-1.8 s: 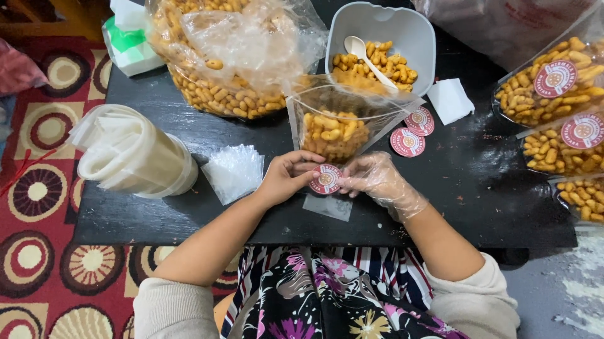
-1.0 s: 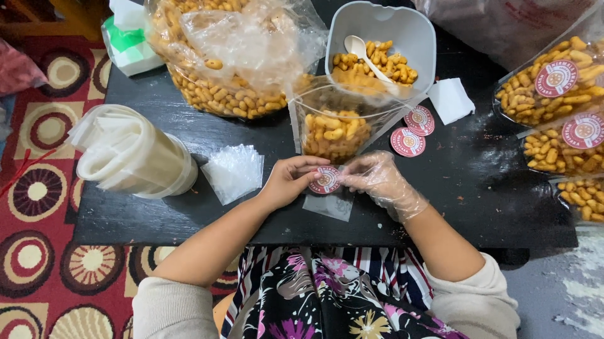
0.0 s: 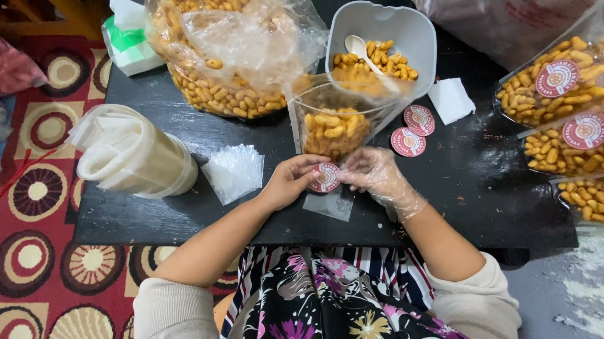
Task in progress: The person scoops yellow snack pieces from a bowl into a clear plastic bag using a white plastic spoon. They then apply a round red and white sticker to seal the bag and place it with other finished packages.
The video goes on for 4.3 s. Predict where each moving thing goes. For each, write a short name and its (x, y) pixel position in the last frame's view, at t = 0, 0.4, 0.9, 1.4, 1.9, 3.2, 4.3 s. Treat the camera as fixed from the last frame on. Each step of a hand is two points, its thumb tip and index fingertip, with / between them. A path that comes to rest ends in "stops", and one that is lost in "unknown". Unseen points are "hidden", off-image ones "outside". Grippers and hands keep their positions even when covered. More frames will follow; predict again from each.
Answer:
right hand: (338, 178)/(344, 165) (342, 177)/(351, 168) (337, 172)/(339, 161) (338, 176)/(344, 172) (335, 180)/(340, 174) stops

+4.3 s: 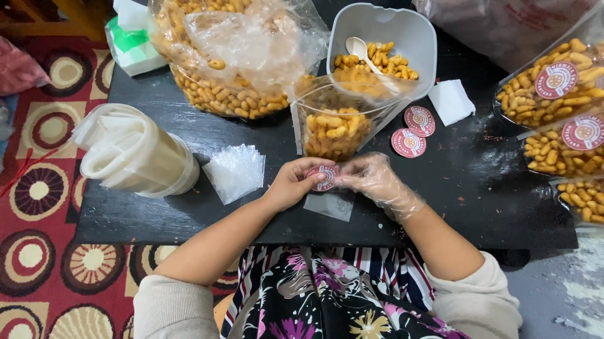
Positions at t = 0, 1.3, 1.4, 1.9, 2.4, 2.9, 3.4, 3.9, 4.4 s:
clear zip pouch of yellow snacks: (339, 122) (328, 125) (323, 126) (316, 139) (310, 171) (310, 184) (308, 188) (308, 195) (303, 199)
round red and white sticker: (322, 177) (337, 162) (338, 161) (348, 153) (395, 129) (353, 166) (342, 166) (339, 180) (332, 191)
left hand: (329, 175)/(333, 161) (318, 155)/(300, 118) (314, 157)/(298, 117) (301, 161)/(294, 114) (289, 183)/(301, 149) (292, 189)/(302, 163) (293, 186)/(299, 171) (296, 166)/(299, 178) (287, 166)/(288, 178)
right hand: (333, 182)/(339, 177) (348, 159)/(352, 156) (346, 166)/(349, 162) (362, 162)/(366, 159) (406, 136)/(415, 113) (369, 166)/(363, 149) (354, 168)/(349, 153) (348, 181)/(349, 174) (342, 189)/(340, 183)

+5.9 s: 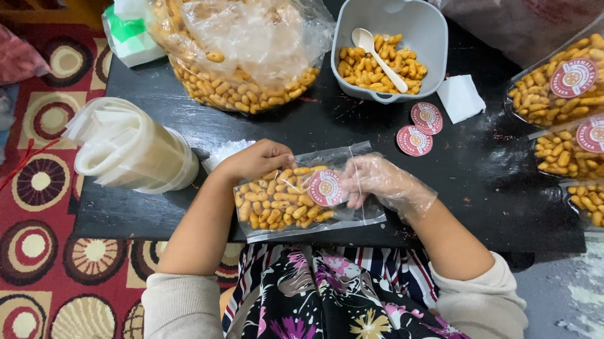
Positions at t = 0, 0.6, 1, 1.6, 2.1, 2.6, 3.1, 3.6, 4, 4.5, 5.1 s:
clear zip pouch of yellow snacks: (307, 194) (309, 196) (310, 195) (312, 196) (312, 196) (312, 196) (314, 193) (313, 195) (313, 195) (313, 195) (325, 171)
round red and white sticker: (327, 188) (319, 197) (319, 196) (315, 193) (316, 196) (316, 197) (321, 194) (316, 199) (318, 198) (316, 200) (323, 181)
left hand: (290, 159)/(291, 172) (295, 160)/(295, 176) (294, 158)/(296, 173) (295, 159)/(297, 172) (295, 158)/(298, 173) (296, 159)/(297, 174) (297, 157)/(296, 174) (298, 158)/(295, 175) (300, 158)/(295, 175) (298, 159)/(294, 177) (296, 145)/(299, 162)
right hand: (340, 186)/(345, 182) (332, 195)/(336, 189) (333, 198)/(336, 192) (332, 193)/(332, 188) (338, 190)/(333, 187) (339, 189)/(337, 186) (346, 186)/(342, 184) (344, 189)/(338, 186) (346, 186)/(343, 182) (345, 191)/(344, 184) (427, 111)/(419, 107)

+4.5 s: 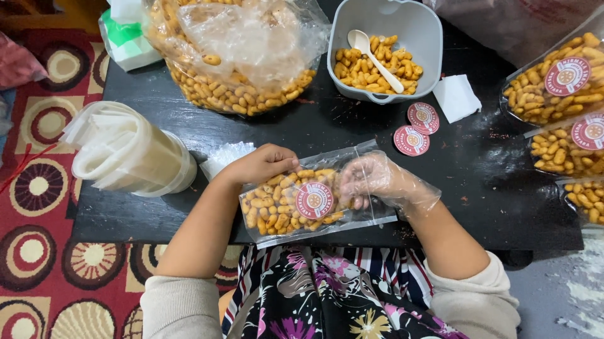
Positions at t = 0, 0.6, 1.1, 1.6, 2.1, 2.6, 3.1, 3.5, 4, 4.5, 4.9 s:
clear zip pouch of yellow snacks: (311, 196) (323, 172) (337, 159) (327, 181) (329, 184) (327, 187) (327, 188) (313, 185) (308, 188) (305, 192) (307, 196)
round red and white sticker: (314, 201) (321, 182) (349, 161) (333, 180) (336, 182) (335, 184) (336, 184) (321, 184) (319, 186) (319, 192) (320, 198)
left hand: (295, 161)/(292, 178) (294, 146)/(297, 163) (306, 148)/(309, 154) (324, 139)/(323, 141) (325, 144)/(326, 140) (326, 147)/(326, 139) (324, 142)/(325, 134) (312, 135)/(316, 132) (313, 138)/(316, 137) (316, 143)/(319, 142) (320, 148)/(323, 147)
right hand: (343, 192)/(342, 184) (423, 111)/(415, 107) (391, 123)/(380, 108) (351, 148)/(348, 131) (343, 152)/(344, 135) (340, 153)/(342, 137) (353, 140)/(352, 136) (351, 153)/(355, 145) (351, 158)/(354, 153) (347, 161)/(348, 155) (342, 163)/(343, 156)

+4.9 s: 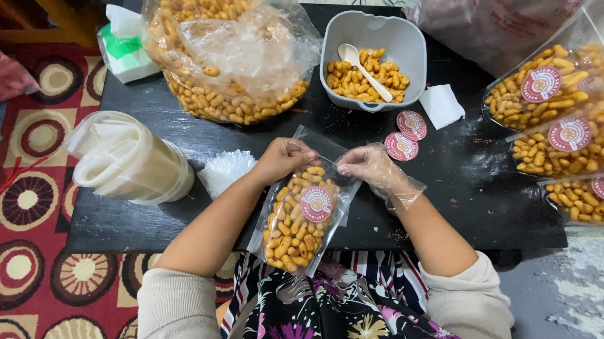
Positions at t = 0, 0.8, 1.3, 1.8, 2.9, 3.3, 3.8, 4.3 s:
clear zip pouch of yellow snacks: (303, 202) (304, 209) (305, 208) (303, 215) (306, 217) (307, 217) stops
round red and white sticker: (316, 204) (319, 211) (321, 210) (320, 216) (324, 219) stops
right hand: (336, 169)/(337, 163) (334, 175)/(336, 169) (330, 172)/(333, 166) (328, 178)/(330, 173) (328, 175)/(332, 171) (329, 174)/(333, 170) (330, 176)/(334, 172) (330, 180)/(333, 174)

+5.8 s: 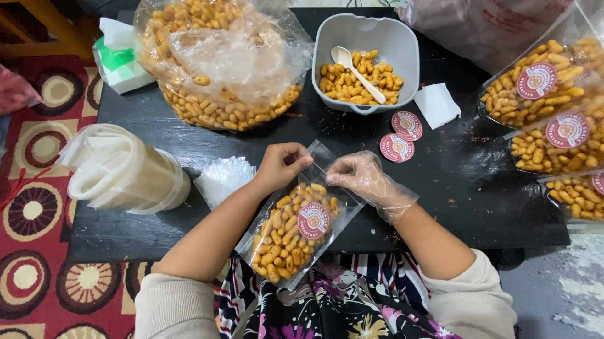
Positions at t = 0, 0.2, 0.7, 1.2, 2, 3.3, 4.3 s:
clear zip pouch of yellow snacks: (300, 218) (300, 217) (299, 219) (299, 222) (300, 221) (294, 217) (320, 175)
round red and white sticker: (313, 220) (314, 221) (316, 223) (316, 225) (317, 224) (311, 221) (328, 182)
left hand: (312, 158)/(310, 160) (313, 158)/(311, 160) (317, 160)/(314, 161) (322, 176)/(321, 173) (319, 167)/(318, 165) (311, 159)/(310, 158) (306, 183)/(318, 144)
right hand: (325, 179)/(328, 175) (323, 176)/(325, 172) (323, 176)/(326, 172) (321, 178)/(325, 177) (323, 175)/(327, 174) (323, 177)/(327, 177) (374, 136)/(376, 139)

